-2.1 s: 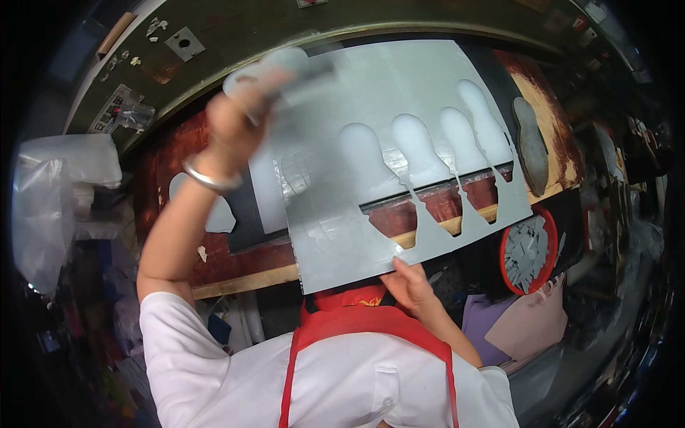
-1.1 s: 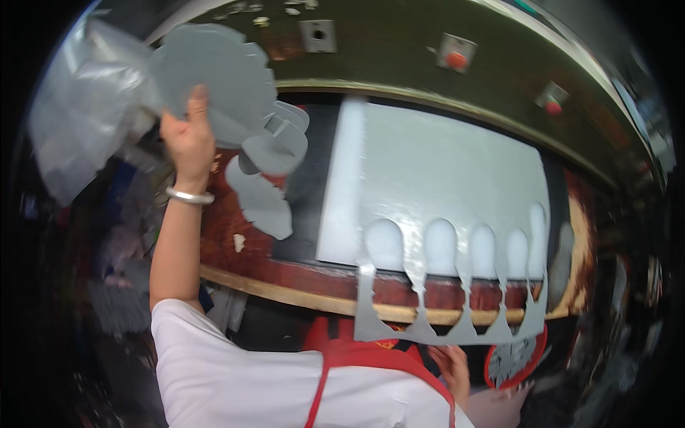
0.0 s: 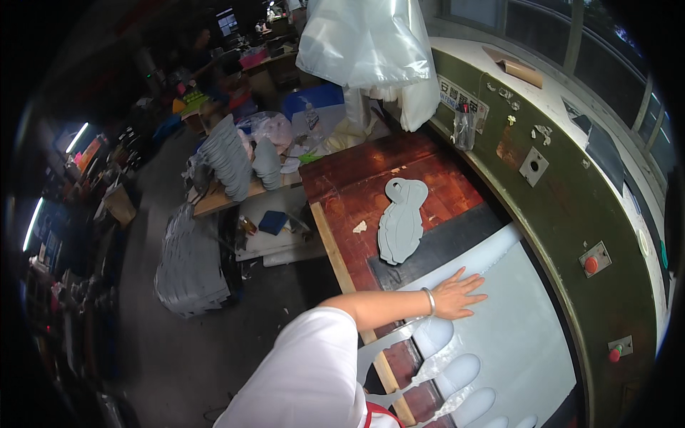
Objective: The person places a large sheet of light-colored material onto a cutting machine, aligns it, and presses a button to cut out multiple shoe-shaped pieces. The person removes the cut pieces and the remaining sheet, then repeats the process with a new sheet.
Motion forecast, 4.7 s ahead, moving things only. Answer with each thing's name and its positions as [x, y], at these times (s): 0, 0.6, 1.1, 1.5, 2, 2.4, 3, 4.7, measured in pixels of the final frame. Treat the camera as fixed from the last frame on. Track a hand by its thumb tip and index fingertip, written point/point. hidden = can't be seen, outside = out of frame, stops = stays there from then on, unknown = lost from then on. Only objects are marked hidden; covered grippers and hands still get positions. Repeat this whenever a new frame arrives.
large grey sheet: [503, 358] [495, 345] [521, 341] [526, 334] [537, 322] [542, 322] [523, 335] [535, 316]
sole-shaped cutting die: hidden hidden [502, 324] [492, 293] [485, 293] [485, 293] [485, 293] hidden
sliding wooden press table: [455, 310] [455, 310] [455, 310] [455, 310] [477, 329] [487, 329] [475, 332] [517, 323]
left hand: [468, 315]/[484, 296] [446, 316]/[466, 298] [451, 298]/[466, 277] [465, 286]/[482, 270] [470, 281]/[460, 280] [485, 269]/[473, 268] [448, 295]/[440, 292] [487, 255]/[474, 259]
right hand: outside outside [479, 349]/[510, 345] [483, 309]/[520, 305] [612, 350]/[620, 374] [564, 368]/[575, 382] [531, 348]/[552, 345] [549, 366]/[555, 374]

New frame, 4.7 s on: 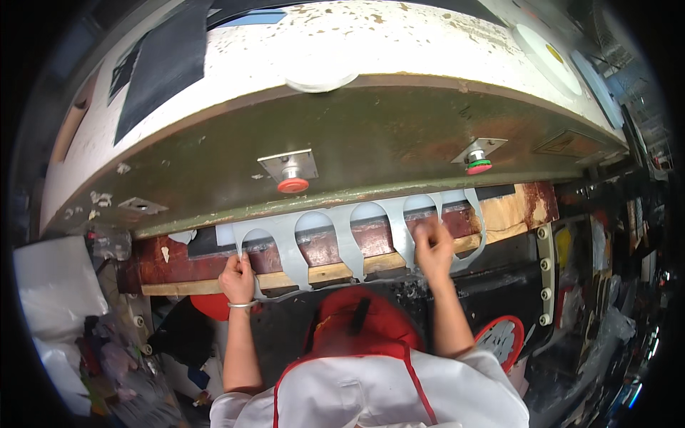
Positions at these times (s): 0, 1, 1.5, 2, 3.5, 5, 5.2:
large grey sheet: [342, 219] [362, 286] [355, 276] [346, 244] [349, 297] [349, 242] [353, 254]
sole-shaped cutting die: hidden [347, 262] [382, 238] hidden [419, 255] [409, 213] [409, 213]
sliding wooden press table: [337, 244] [339, 316] [343, 304] [339, 264] [347, 317] [353, 267] [358, 265]
left hand: [243, 253]/[244, 267] [271, 368]/[278, 372] [267, 353]/[273, 360] [244, 285]/[250, 291] [265, 370]/[270, 377] [233, 272]/[239, 283] [230, 304]/[239, 308]
right hand: [419, 222]/[437, 210] [357, 330]/[374, 281] [383, 292]/[402, 249] [463, 164]/[516, 160] [418, 318]/[441, 276] [470, 221]/[466, 231] [474, 260]/[475, 261]

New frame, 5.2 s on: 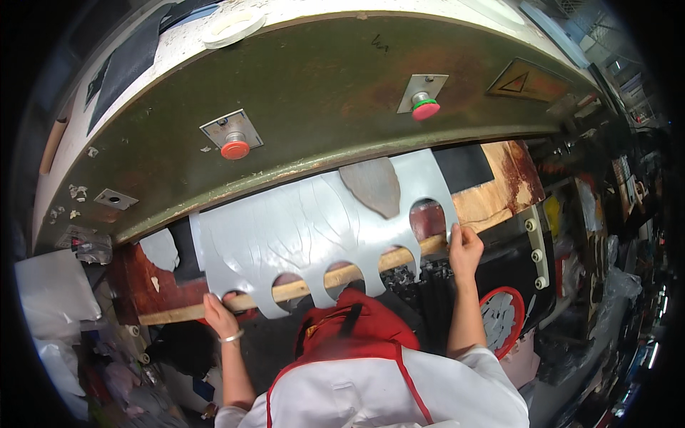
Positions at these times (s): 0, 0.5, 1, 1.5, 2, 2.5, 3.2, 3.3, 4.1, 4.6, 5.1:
large grey sheet: [321, 225] [330, 257] [323, 261] [310, 232] [301, 201] [326, 211] [339, 240] [353, 255] [377, 283] [376, 290] [369, 247]
sole-shaped cutting die: [371, 185] [382, 229] [422, 204] [417, 189] [412, 175] [406, 161] [422, 216] [440, 229] [497, 258] stops
bunch of grey cut shoe pieces: hidden hidden hidden hidden hidden hidden hidden hidden [434, 293] [374, 143] [390, 315]
sliding wooden press table: [326, 235] [332, 267] [332, 267] [343, 232] [399, 191] [413, 217] [452, 295] stops
left hand: [209, 291]/[219, 295] [241, 342]/[241, 342] [246, 349]/[244, 347] [220, 281]/[216, 281] [196, 235]/[189, 237] [198, 255]/[200, 250] [221, 319]/[211, 310] [249, 308]/[237, 296] [428, 319]/[453, 299] [350, 144]/[366, 133] [377, 333]/[396, 317]
right hand: [451, 220]/[452, 222] [390, 280]/[411, 234] [425, 249]/[457, 215] [405, 131]/[465, 111] [399, 137]/[445, 120] [430, 191]/[430, 197] [411, 258]/[437, 220] [428, 262]/[449, 226] [458, 310]/[459, 281] [404, 323]/[412, 302] [395, 307]/[390, 266]

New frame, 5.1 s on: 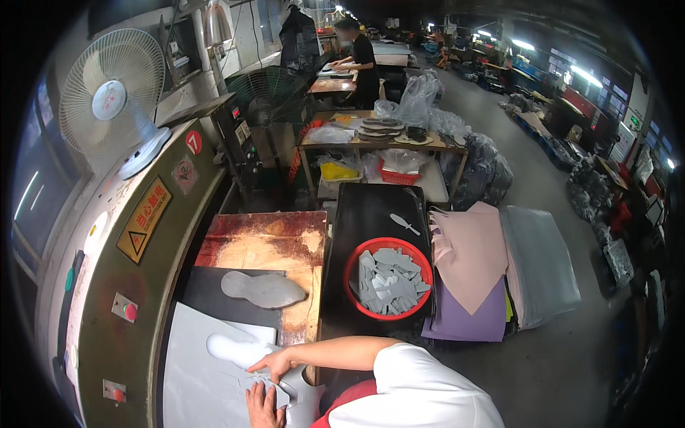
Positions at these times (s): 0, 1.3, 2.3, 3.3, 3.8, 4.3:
large grey sheet: [214, 380] [227, 414] [218, 424] outside outside [211, 425]
bunch of grey cut shoe pieces: [268, 393] outside [112, 425] outside outside hidden
left hand: [285, 407]/[270, 389] outside/[266, 422] unknown
right hand: [279, 384]/[247, 372] [291, 417]/[258, 406] outside outside outside outside

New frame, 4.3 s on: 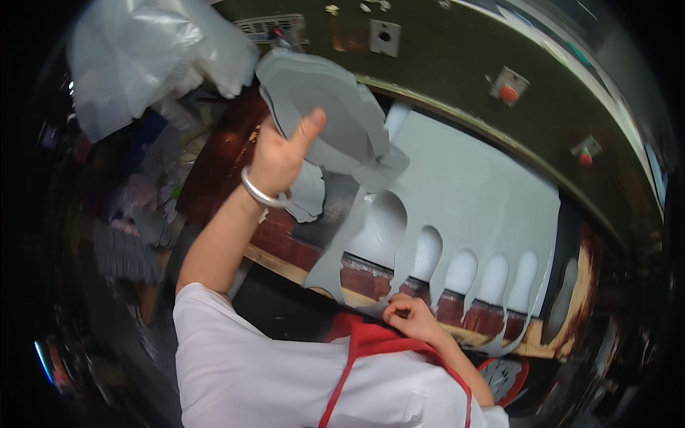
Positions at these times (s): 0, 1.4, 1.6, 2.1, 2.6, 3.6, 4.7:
large grey sheet: [460, 214] [460, 219] [460, 221] [465, 218] [473, 213] [466, 177] [466, 211]
sole-shaped cutting die: [562, 300] hidden hidden hidden [441, 185] hidden [420, 169]
bunch of grey cut shoe pieces: [330, 118] [256, 193] stops
sliding wooden press table: [412, 230] [412, 230] [412, 230] [412, 230] [412, 230] [424, 210] [447, 206]
left hand: [319, 118]/[322, 110] [414, 224]/[411, 198] [413, 229]/[410, 202] [417, 231]/[415, 203] [395, 213]/[399, 187] [386, 149]/[377, 157] [353, 245]/[342, 249]

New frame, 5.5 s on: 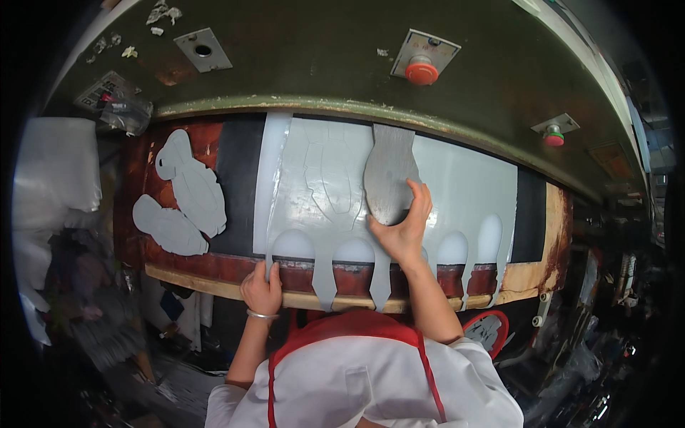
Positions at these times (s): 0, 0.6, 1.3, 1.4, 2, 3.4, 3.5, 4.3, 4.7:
large grey sheet: [391, 209] [383, 147] [395, 144] [396, 145] [396, 134] [407, 138] [413, 138] [389, 202] [397, 260]
sole-shaped cutting die: [391, 174] [395, 148] [401, 111] [401, 111] [442, 93] hidden hidden [449, 216] [507, 280]
sliding wooden press table: [359, 219] [352, 166] [361, 152] [367, 144] [401, 98] [442, 168] [443, 176] [401, 233] [401, 233]
left hand: [275, 263]/[271, 272] [286, 156]/[276, 162] [281, 170]/[276, 175] [279, 169]/[275, 174] [260, 174]/[264, 186] [268, 150]/[260, 151] [269, 156]/[264, 158] [255, 238]/[247, 220] [404, 285]/[429, 270]
right hand: [376, 216]/[410, 181] [522, 123]/[566, 152] [454, 168]/[465, 156] [449, 153]/[466, 137] [437, 122]/[455, 112] [454, 169]/[462, 174] [455, 171]/[454, 181] [394, 237]/[438, 221] [491, 308]/[512, 290]

